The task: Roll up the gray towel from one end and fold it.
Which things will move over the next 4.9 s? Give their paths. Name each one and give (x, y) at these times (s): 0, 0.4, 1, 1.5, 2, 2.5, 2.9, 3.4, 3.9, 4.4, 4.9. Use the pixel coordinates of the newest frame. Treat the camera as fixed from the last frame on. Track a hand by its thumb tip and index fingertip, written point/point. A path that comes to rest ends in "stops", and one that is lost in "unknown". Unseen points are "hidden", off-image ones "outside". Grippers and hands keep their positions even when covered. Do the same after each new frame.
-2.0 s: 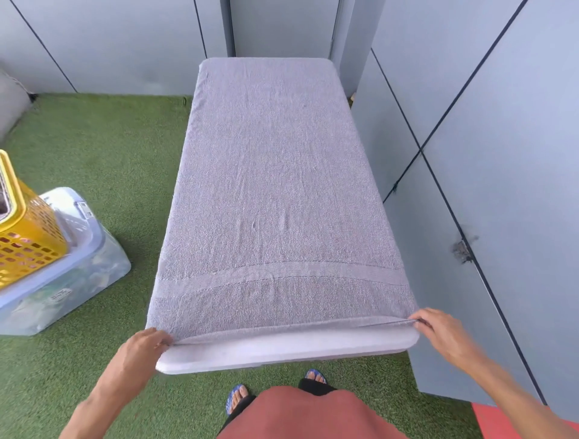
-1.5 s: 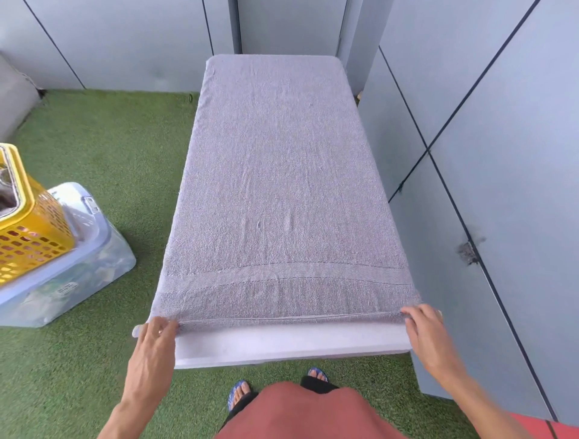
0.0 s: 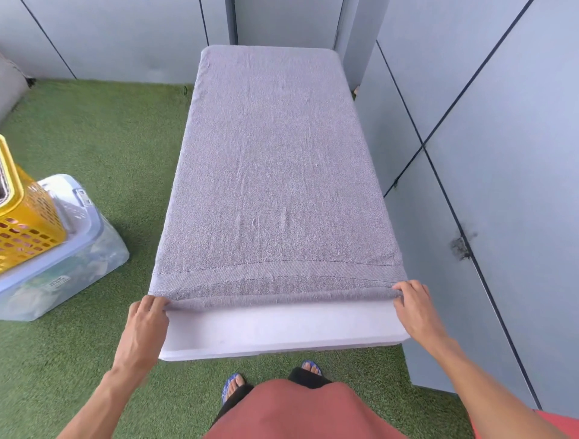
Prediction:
left hand: (154, 321)/(164, 309) (160, 315)/(162, 303) (153, 332)/(167, 311) (148, 310)/(157, 300) (153, 320)/(158, 312) (155, 305)/(161, 302) (153, 310)/(168, 296) (158, 299)/(165, 295) (155, 303)/(170, 289) (159, 293)/(165, 289) (166, 293)/(173, 290)
right hand: (403, 302)/(398, 293) (405, 304)/(402, 299) (406, 315)/(398, 299) (398, 301)/(397, 297) (400, 315)/(401, 298) (404, 299)/(399, 295) (396, 298)/(391, 285) (397, 295)/(390, 288) (398, 289)/(391, 282) (393, 289)/(392, 286) (398, 284)/(392, 274)

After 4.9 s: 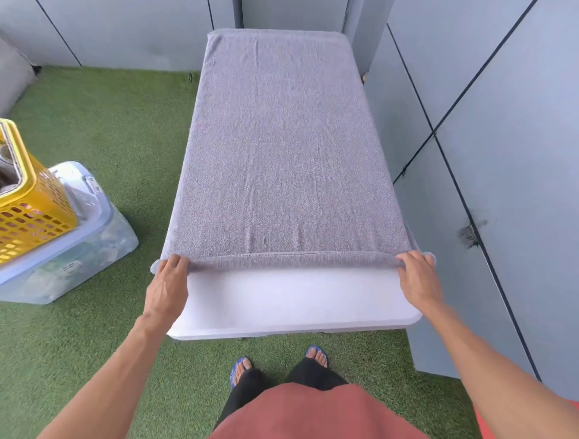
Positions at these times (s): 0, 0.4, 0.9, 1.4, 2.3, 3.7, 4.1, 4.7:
left hand: (179, 275)/(184, 272) (178, 271)/(182, 268) (181, 273)/(193, 268) (185, 274)/(188, 270) (179, 269)/(182, 267) (178, 267)/(190, 264) (179, 264)/(188, 259) (176, 273)/(191, 264)
right hand: (407, 269)/(401, 260) (405, 267)/(402, 263) (408, 269)/(397, 253) (406, 272)/(405, 265) (400, 270)/(399, 262) (399, 264)/(395, 248) (401, 271)/(399, 256) (404, 274)/(396, 260)

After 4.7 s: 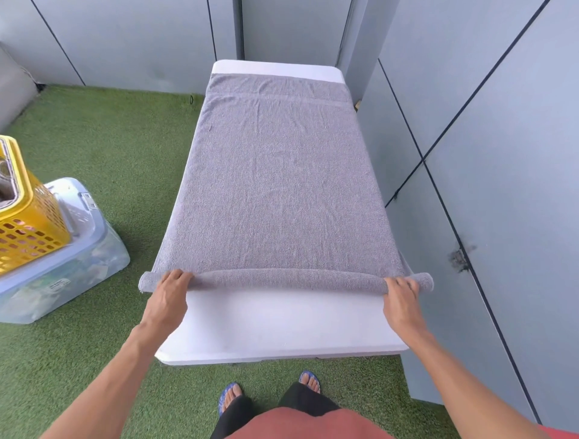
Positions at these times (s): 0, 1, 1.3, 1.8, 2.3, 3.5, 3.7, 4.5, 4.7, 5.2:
gray towel: (280, 188) (282, 195) (282, 196) (283, 194) (283, 200) (283, 206) (283, 201) (283, 207) (283, 206) (283, 214)
left hand: (170, 295)/(186, 285) (177, 294)/(189, 289) (179, 280)/(186, 274) (187, 291)/(194, 276) (187, 279)/(191, 277) (202, 306)/(195, 283) (196, 296)/(197, 276) (197, 308)/(198, 275) (187, 292)/(200, 275) (188, 292)/(193, 283)
right hand: (398, 298)/(389, 284) (390, 304)/(388, 288) (388, 286)/(389, 275) (380, 295)/(383, 279) (382, 289)/(383, 277) (371, 312)/(378, 284) (376, 298)/(377, 275) (371, 307)/(379, 279) (380, 294)/(380, 277) (385, 297)/(386, 285)

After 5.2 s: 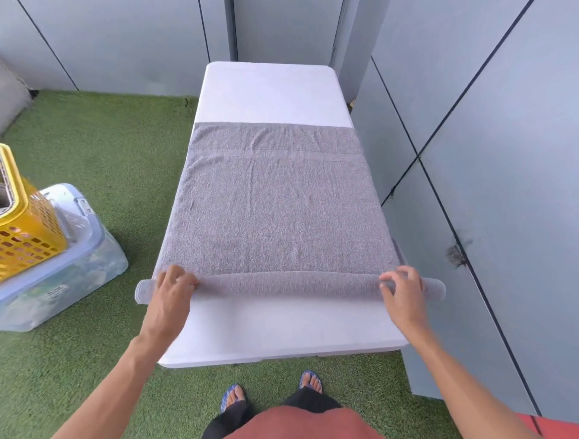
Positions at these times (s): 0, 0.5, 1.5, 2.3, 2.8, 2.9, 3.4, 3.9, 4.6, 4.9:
gray towel: (279, 215) (279, 216) (279, 226) (280, 220) (280, 225) (281, 225) (281, 236) (283, 231) (281, 246) (281, 246)
left hand: (186, 294)/(191, 286) (181, 300)/(195, 283) (183, 304)/(195, 291) (189, 291)/(198, 274) (193, 287)/(196, 278) (200, 303)/(200, 281) (188, 298)/(199, 291) (204, 305)/(203, 274) (185, 290)/(191, 272) (196, 319)/(189, 286)
right hand: (383, 294)/(383, 282) (380, 298)/(379, 280) (381, 301)/(377, 282) (376, 282)/(373, 265) (376, 288)/(377, 271) (372, 301)/(376, 273) (379, 300)/(376, 281) (367, 306)/(378, 280) (378, 290)/(379, 267) (366, 310)/(373, 281)

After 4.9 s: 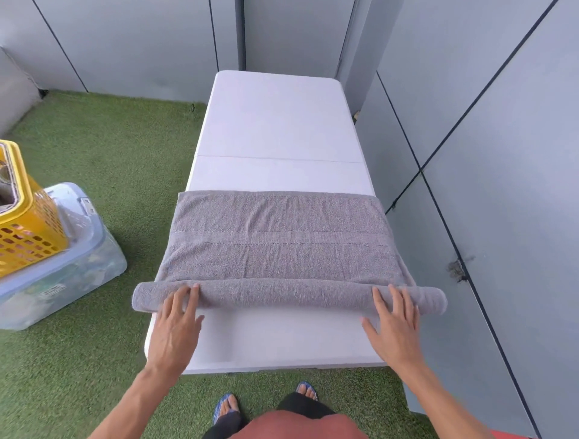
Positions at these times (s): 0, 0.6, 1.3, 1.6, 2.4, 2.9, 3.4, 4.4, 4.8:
gray towel: (284, 254) (288, 262) (286, 264) (288, 264) (288, 276) (289, 271) (291, 285) (293, 281) (279, 258)
left hand: (196, 325)/(191, 291) (186, 302)/(193, 279) (194, 307)/(197, 289) (189, 288)/(198, 274) (195, 287)/(205, 267) (201, 297)/(203, 271) (204, 291)/(207, 276) (200, 293)/(198, 266) (269, 285)/(251, 289)
right hand: (367, 322)/(375, 294) (378, 307)/(376, 282) (378, 306)/(376, 286) (380, 292)/(378, 270) (372, 302)/(372, 279) (367, 299)/(373, 277) (380, 289)/(381, 274) (381, 297)/(386, 275) (299, 284)/(314, 260)

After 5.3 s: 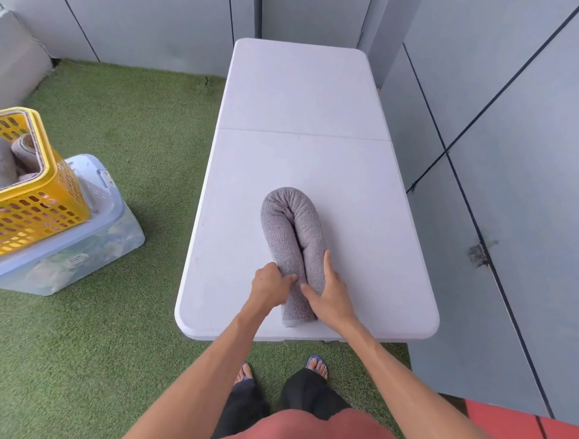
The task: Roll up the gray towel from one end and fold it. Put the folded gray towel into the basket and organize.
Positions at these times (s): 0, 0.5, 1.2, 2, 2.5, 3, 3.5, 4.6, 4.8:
gray towel: (294, 252) (292, 248) (36, 264) outside outside outside outside hidden hidden
rolled gray towel bent in half: (5, 163) (5, 163) (5, 163) (5, 163) (5, 163) (5, 163) outside outside outside
left hand: (292, 275)/(281, 281) (270, 277)/(268, 281) (5, 281)/outside outside outside outside outside outside outside
right hand: (297, 288)/(328, 251) (292, 298)/(320, 248) (39, 293)/(61, 234) outside outside outside outside outside outside

